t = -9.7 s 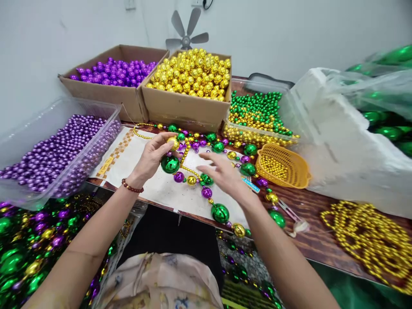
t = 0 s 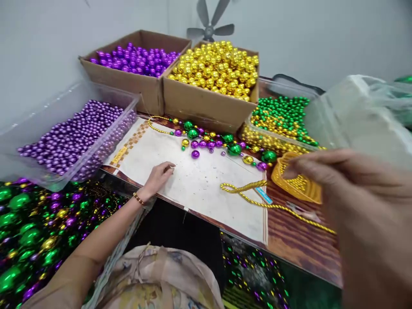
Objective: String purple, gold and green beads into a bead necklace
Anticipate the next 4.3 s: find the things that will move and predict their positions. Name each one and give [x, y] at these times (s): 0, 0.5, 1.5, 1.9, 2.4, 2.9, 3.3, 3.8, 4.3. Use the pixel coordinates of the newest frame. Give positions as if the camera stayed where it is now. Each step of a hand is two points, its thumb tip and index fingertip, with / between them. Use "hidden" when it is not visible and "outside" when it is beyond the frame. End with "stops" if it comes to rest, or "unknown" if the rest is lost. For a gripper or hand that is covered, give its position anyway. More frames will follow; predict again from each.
long gold bead strand: [277, 206] [264, 198] [259, 198] [262, 200] [308, 212] [305, 213] [303, 212] [314, 216] [325, 222]
thin white thread: hidden hidden hidden [148, 110] [173, 160] [172, 160] [170, 160] [175, 149] [172, 152]
left hand: [173, 169]/[176, 167] [163, 132]/[169, 133] [164, 132]/[169, 135] [169, 133]/[170, 136] [201, 186]/[196, 189] [201, 174]/[197, 177] [202, 172]/[202, 173] [211, 182]/[211, 174] [209, 183]/[207, 184]
right hand: [298, 155]/[295, 156] [209, 186]/[207, 191] [195, 191]/[192, 198] [196, 190]/[194, 198] [205, 190]/[202, 197] [195, 192]/[196, 200] [192, 194]/[190, 197] [206, 185]/[205, 183] [225, 179]/[223, 182]

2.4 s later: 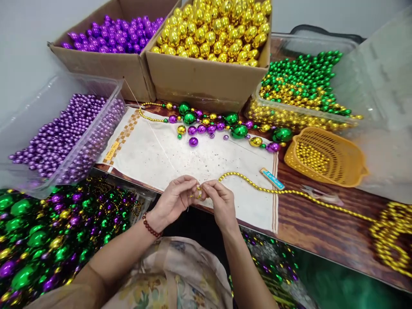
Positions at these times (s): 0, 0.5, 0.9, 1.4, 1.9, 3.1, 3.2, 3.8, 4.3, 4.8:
long gold bead strand: [335, 208] [330, 207] [327, 207] [343, 212] [359, 219] [338, 212] [332, 209] [328, 208] [326, 208] [339, 213]
thin white thread: [164, 153] [164, 153] [162, 153] [164, 140] [163, 144] [160, 143] [158, 142] [154, 139] [155, 139] [157, 138]
left hand: [197, 180]/[193, 183] [197, 166]/[194, 169] [198, 165]/[199, 164] [209, 175]/[210, 164] [207, 176]/[206, 177] [197, 171]/[197, 173] [196, 172]/[199, 171] [192, 168]/[192, 174] [196, 168]/[195, 174] [202, 171]/[200, 178]
right hand: [203, 183]/[201, 191] [193, 186]/[194, 194] [189, 188]/[187, 192] [204, 178]/[203, 176] [226, 170]/[224, 173] [204, 177]/[198, 167] [199, 176]/[195, 162] [199, 171]/[193, 169] [197, 166]/[195, 168] [218, 155]/[222, 162]

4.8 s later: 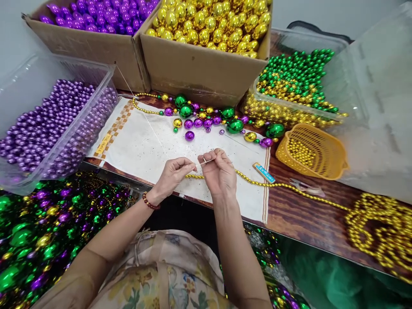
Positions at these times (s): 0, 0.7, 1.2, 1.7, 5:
long gold bead strand: [332, 203] [360, 219] [360, 223] [392, 241] [395, 242]
thin white thread: [153, 130] [145, 120] [133, 104] [136, 106] hidden
left hand: [199, 165]/[197, 172] [186, 152]/[184, 156] [178, 141]/[178, 135] [200, 158]/[194, 166] [136, 160]/[134, 163]
right hand: [216, 148]/[219, 156] [183, 165]/[180, 159] [176, 161]/[179, 147] [194, 163]/[190, 160] unknown

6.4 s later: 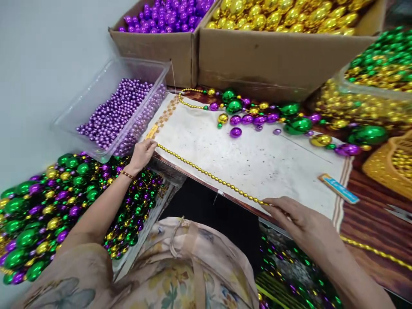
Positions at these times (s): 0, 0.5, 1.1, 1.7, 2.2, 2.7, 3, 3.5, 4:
long gold bead strand: [257, 201] [227, 194] [288, 207] [298, 212] [296, 211] [207, 183] [215, 187] outside outside
short gold bead strand: hidden hidden hidden hidden hidden hidden hidden [210, 164] [254, 175]
thin white thread: hidden hidden [169, 113] [166, 111] [166, 109] [167, 102] [167, 105] [179, 84] hidden
left hand: [156, 144]/[156, 148] [149, 150]/[150, 153] [149, 152]/[149, 153] [149, 152]/[148, 152] [149, 151]/[148, 152] [150, 150]/[150, 154] [149, 151]/[150, 153] [183, 144]/[181, 140] [303, 209]/[280, 216]
right hand: [268, 207]/[261, 205] [237, 199]/[233, 197] [228, 194]/[229, 193] [224, 193]/[222, 192] [222, 191]/[221, 194] [225, 198]/[226, 196] [224, 193]/[225, 194] [262, 189]/[266, 191] outside

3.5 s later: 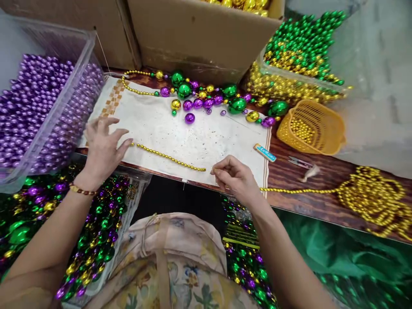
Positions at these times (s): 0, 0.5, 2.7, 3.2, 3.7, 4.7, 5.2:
long gold bead strand: [364, 197] [336, 197] outside outside outside [392, 204] [395, 206]
short gold bead strand: [167, 156] [193, 166] hidden [124, 99] stops
small pink thread snips: [300, 163] [300, 163] [300, 163] [300, 163] [300, 163] [300, 174] [301, 180]
thin white thread: [106, 64] hidden hidden [246, 132] [233, 149] [216, 151] [212, 152]
left hand: [135, 140]/[132, 135] [242, 182]/[228, 191] unknown
right hand: [214, 171]/[217, 171] [385, 189]/[373, 187] unknown

